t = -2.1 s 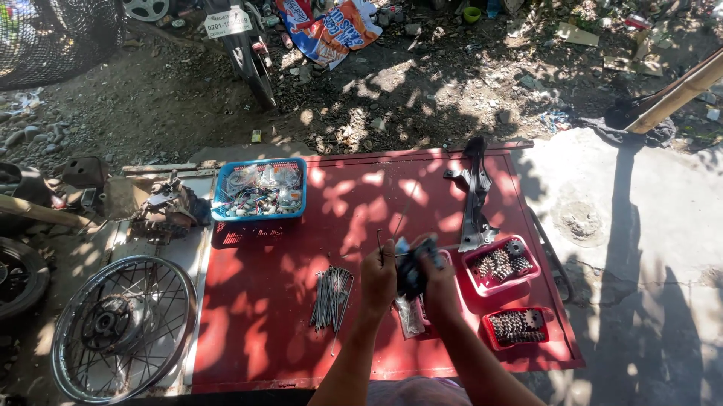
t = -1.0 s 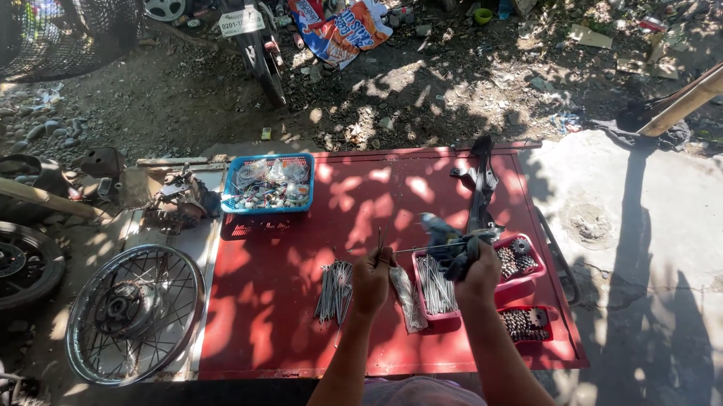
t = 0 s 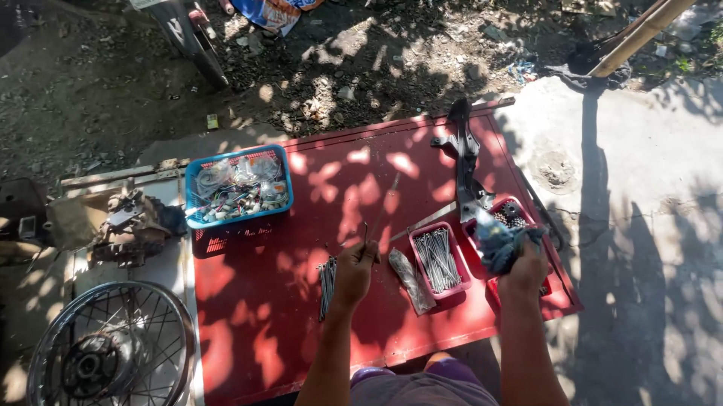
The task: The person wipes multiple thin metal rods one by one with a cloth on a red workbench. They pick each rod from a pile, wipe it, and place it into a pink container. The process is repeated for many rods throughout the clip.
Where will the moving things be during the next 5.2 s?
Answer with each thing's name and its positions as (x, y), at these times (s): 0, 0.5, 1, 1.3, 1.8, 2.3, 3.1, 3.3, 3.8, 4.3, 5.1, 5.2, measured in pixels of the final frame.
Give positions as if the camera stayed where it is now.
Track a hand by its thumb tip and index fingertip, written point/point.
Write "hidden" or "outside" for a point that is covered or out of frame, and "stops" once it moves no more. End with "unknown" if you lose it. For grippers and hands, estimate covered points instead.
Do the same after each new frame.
blue-grey cloth: (498, 241) (445, 300) (441, 281) (439, 259) (430, 254) (440, 242) (423, 241) (468, 208) (477, 216) (472, 222) (470, 253) (468, 253)
thin metal spoke: (423, 223) (424, 279) (428, 276) hidden hidden hidden hidden hidden hidden hidden hidden hidden
thin metal spoke: (385, 203) (412, 223) (406, 261) (402, 259) (416, 252) (436, 242) (429, 194) (436, 226) (435, 227) (442, 220) (418, 201) (424, 204)
thin metal spoke: (364, 248) (397, 251) (424, 301) (419, 290) (419, 291) (418, 292) (399, 257) (394, 246) (385, 248) (389, 244) (433, 228) (435, 229)
left hand: (369, 242)/(378, 264) (406, 250)/(409, 272) (407, 273)/(418, 277) (402, 269)/(415, 271) (419, 265)/(424, 279) (425, 255)/(436, 259) (423, 248)/(435, 244) (405, 248)/(407, 263) (395, 253)/(401, 262) (400, 231)/(413, 250) (442, 218)/(452, 210) (446, 217)/(456, 208)
right hand: (528, 230)/(522, 232) (435, 293)/(431, 292) (434, 276)/(434, 270) (435, 260)/(436, 251) (428, 238)/(425, 244) (457, 220)/(448, 226) (431, 227)/(416, 229) (496, 187)/(479, 190) (499, 194)/(478, 196) (498, 191)/(480, 205) (465, 237)/(468, 252) (468, 231)/(452, 236)

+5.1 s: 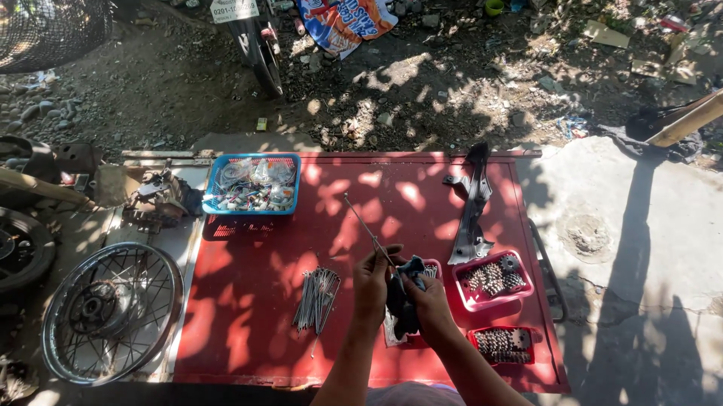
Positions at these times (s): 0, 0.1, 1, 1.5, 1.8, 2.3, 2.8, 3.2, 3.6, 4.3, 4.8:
blue-grey cloth: (404, 293) (407, 294) (452, 243) (393, 265) (381, 289) (355, 283) (363, 294) (375, 289) (354, 301) (371, 292) (375, 294)
thin metal spoke: (369, 231) (375, 235) (405, 252) (370, 272) (346, 283) (338, 277) (350, 278) (356, 282) (378, 257) (396, 256) (384, 274)
thin metal spoke: (375, 259) (374, 260) (364, 277) (334, 279) (305, 282) (310, 274) hidden hidden hidden hidden hidden
left hand: (386, 253)/(399, 248) (386, 252)/(401, 247) (379, 276)/(383, 291) (349, 282)/(348, 297) (319, 289)/(317, 298) (320, 275)/(325, 290) (326, 278)/(328, 291) (334, 285)/(332, 290) (348, 285)/(347, 291) (353, 298)/(350, 303) (355, 293)/(353, 298)
right hand: (404, 277)/(403, 292) (412, 272)/(399, 274) (465, 221)/(456, 232) (386, 249)/(391, 267) (385, 263)/(387, 274) (369, 269)/(359, 268) (379, 275)/(376, 281) (395, 270)/(389, 276) (359, 274)/(359, 280) (383, 279)/(384, 279) (381, 280)/(384, 283)

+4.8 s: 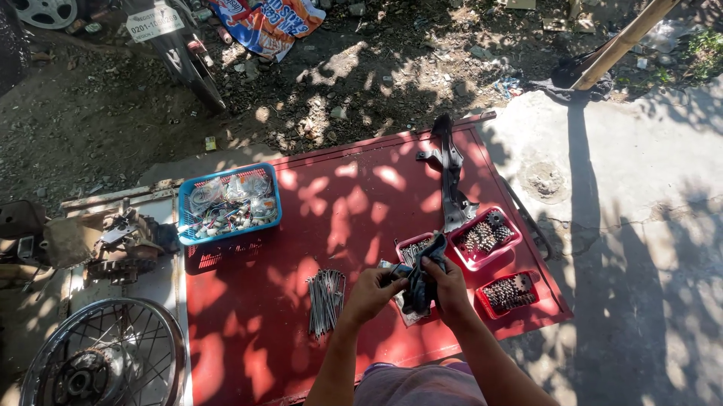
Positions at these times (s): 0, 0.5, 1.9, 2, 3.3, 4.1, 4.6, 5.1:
blue-grey cloth: (419, 277) (419, 280) (421, 268) (424, 265) (422, 254) (382, 270) (420, 297) (422, 266)
thin metal spoke: (425, 255) (422, 237) (409, 264) hidden hidden hidden hidden hidden
thin metal spoke: hidden hidden (410, 312) (411, 314) (412, 273) (361, 297) (388, 284) (398, 260)
left hand: (405, 281)/(403, 287) (399, 269)/(404, 267) (411, 274)/(418, 280) (408, 275)/(411, 278) (406, 281)/(411, 294) (355, 293)/(362, 319) (363, 278)/(369, 308) (383, 277)/(386, 294)
right hand: (422, 262)/(423, 264) (409, 274)/(414, 273) (418, 273)/(422, 275) (419, 268)/(423, 273) (436, 232)/(433, 240) (388, 262)/(387, 259) (407, 246)/(417, 272) (411, 224)/(416, 245)

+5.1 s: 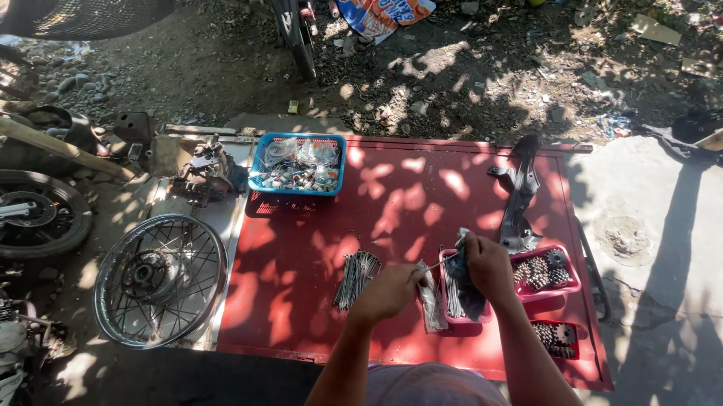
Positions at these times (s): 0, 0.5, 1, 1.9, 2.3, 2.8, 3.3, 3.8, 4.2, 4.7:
blue-grey cloth: (464, 276) (462, 283) (467, 263) (458, 274) (461, 294) (445, 286) (433, 289) (404, 271) (394, 261) (407, 262)
thin metal spoke: (442, 262) (416, 258) (442, 258) (418, 243) (414, 263) (414, 258) (389, 264) (372, 273) (404, 249) (429, 240)
left hand: (423, 271)/(420, 289) (393, 255)/(393, 254) (413, 265)/(421, 280) (376, 252)/(381, 260) (388, 260)/(387, 266) (379, 260)/(382, 266) (360, 264)/(364, 268) (360, 266)/(367, 285) (370, 271)/(375, 285) (390, 265)/(382, 289)
right hand: (466, 232)/(465, 254) (448, 249)/(466, 277) (498, 229)/(478, 248) (466, 238)/(461, 254) (463, 258)/(474, 280) (458, 244)/(453, 259) (434, 261)/(437, 257) (425, 250)/(423, 253) (410, 251)/(404, 252) (407, 263)/(408, 261)

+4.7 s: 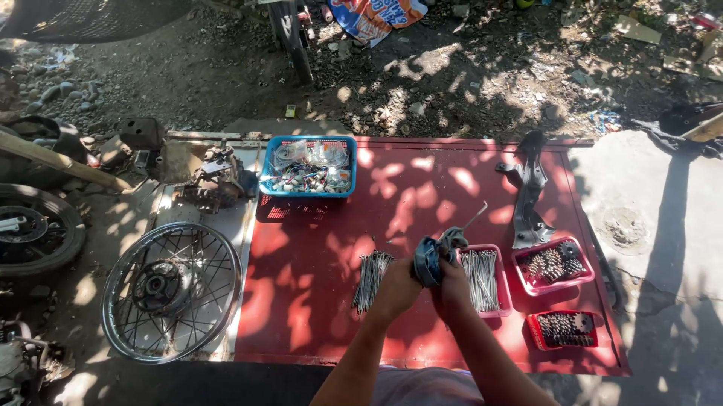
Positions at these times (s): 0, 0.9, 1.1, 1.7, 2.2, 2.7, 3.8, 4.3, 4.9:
blue-grey cloth: (434, 256) (479, 237) (524, 229) (517, 234) (515, 214) (469, 243) (447, 290) (460, 301) (490, 316)
thin metal spoke: (458, 232) (474, 232) (472, 233) (457, 192) (479, 231) (485, 208) (434, 248) (414, 226) (474, 262)
left hand: (422, 258)/(416, 282) (455, 244)/(459, 257) (433, 238)/(439, 257) (429, 221)/(437, 242) (457, 237)/(457, 261) (455, 239)/(453, 263) (434, 245)/(443, 243) (413, 236)/(431, 248) (477, 275)/(485, 273)
right hand: (434, 257)/(435, 255) (472, 229)/(466, 237) (557, 208)/(544, 219) (530, 205)/(535, 233) (516, 196)/(506, 212) (461, 236)/(461, 237) (441, 288)/(440, 292) (467, 273)/(461, 295) (481, 289)/(479, 282)

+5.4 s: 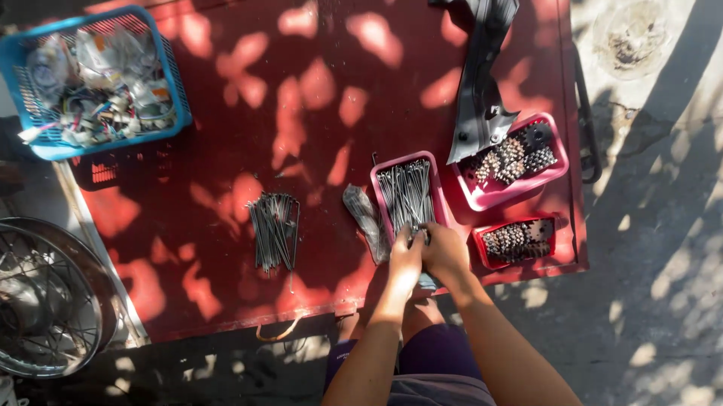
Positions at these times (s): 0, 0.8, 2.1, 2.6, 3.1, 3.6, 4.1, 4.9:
blue-grey cloth: (425, 271) (358, 291) (376, 280) (387, 284) (382, 292) (396, 290) (381, 263) (382, 269)
thin metal spoke: (375, 164) (375, 164) (375, 164) (375, 164) (375, 164) (369, 206) (372, 203) (363, 209)
pink rectangular container of spokes: (410, 200) (410, 200) (410, 200) (410, 200) (410, 200) (420, 214) (435, 205) (435, 205)
left hand: (422, 230)/(410, 224) (337, 261)/(341, 259) (368, 242)/(364, 234) (384, 240)/(382, 224) (393, 241)/(387, 221) (396, 243)/(394, 227) (360, 244)/(356, 237) (368, 247)/(368, 246)
right hand: (418, 237)/(420, 231) (355, 269)/(348, 261) (371, 252)/(375, 241) (380, 251)/(381, 244) (374, 257)/(383, 248) (378, 249)/(393, 239) (373, 233)/(382, 235) (372, 240)/(373, 241)

